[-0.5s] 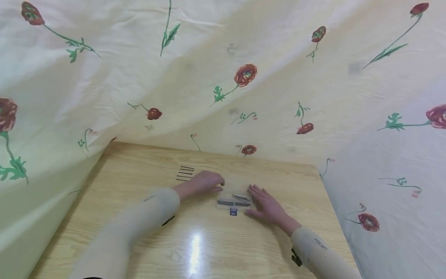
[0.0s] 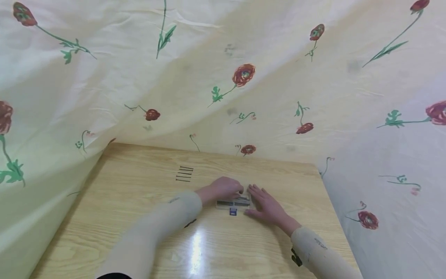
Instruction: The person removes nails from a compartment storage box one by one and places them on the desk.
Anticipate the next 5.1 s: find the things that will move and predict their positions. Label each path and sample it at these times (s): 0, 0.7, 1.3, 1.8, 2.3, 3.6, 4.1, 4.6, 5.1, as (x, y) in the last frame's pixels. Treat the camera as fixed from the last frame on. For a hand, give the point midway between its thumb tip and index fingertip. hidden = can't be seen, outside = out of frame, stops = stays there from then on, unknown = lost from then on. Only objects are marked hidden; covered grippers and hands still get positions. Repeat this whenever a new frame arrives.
black nail: hidden hidden hidden hidden hidden (184, 173) (181, 184) stops
left hand: (247, 196) (246, 197) (246, 198) (246, 197) (246, 198) (186, 176) (185, 185) stops

